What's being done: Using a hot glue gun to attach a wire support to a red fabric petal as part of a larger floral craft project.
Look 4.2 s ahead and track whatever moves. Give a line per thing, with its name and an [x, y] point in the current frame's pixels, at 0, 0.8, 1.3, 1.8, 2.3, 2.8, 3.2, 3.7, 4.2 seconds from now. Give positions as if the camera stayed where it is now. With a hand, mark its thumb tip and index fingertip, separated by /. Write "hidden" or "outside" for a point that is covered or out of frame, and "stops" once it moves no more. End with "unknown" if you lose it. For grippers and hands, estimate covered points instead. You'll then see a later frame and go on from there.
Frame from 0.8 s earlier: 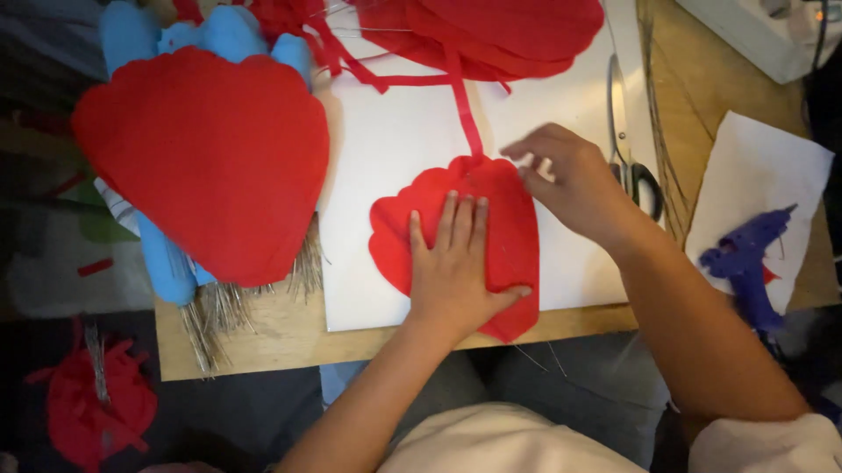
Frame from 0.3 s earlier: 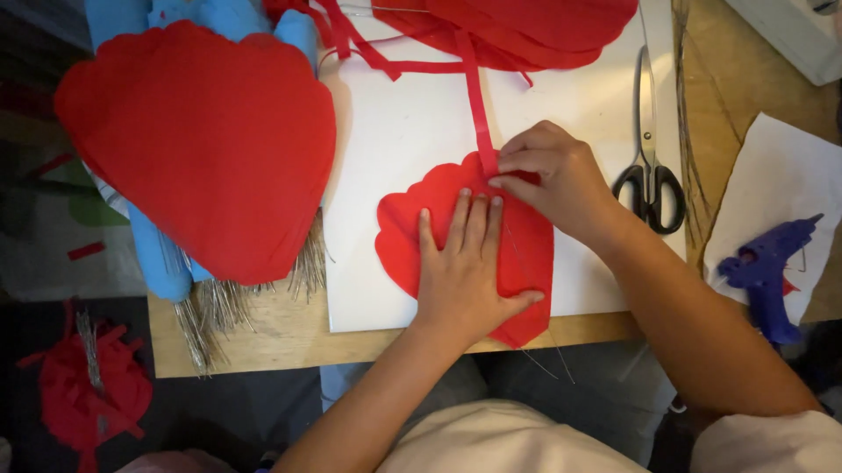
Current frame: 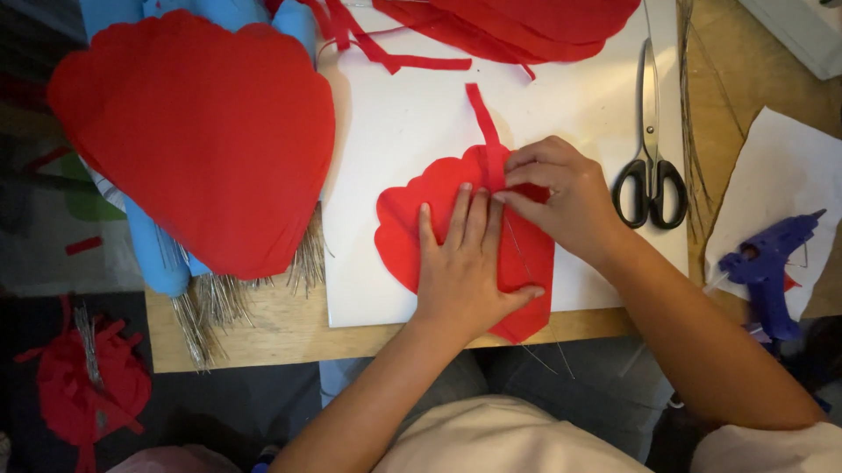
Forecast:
narrow red fabric strip: [491, 138] [529, 147] [521, 156] [508, 216] [510, 243] [510, 250] [511, 247] [512, 256] [526, 249]
left hand: [540, 293]/[497, 199] [540, 292]/[496, 197] [539, 293]/[496, 199] [528, 295]/[494, 203] [506, 293]/[495, 202] [505, 293]/[496, 203] [508, 294]/[496, 202] [507, 294]/[497, 203] [536, 299]/[497, 204]
right hand: [498, 195]/[504, 179] [509, 185]/[508, 179] [508, 190]/[511, 188] [532, 256]/[542, 258] [518, 167]/[495, 155] [504, 192]/[485, 161] [521, 182]/[498, 153] [507, 204]/[493, 171] [528, 199]/[506, 177]

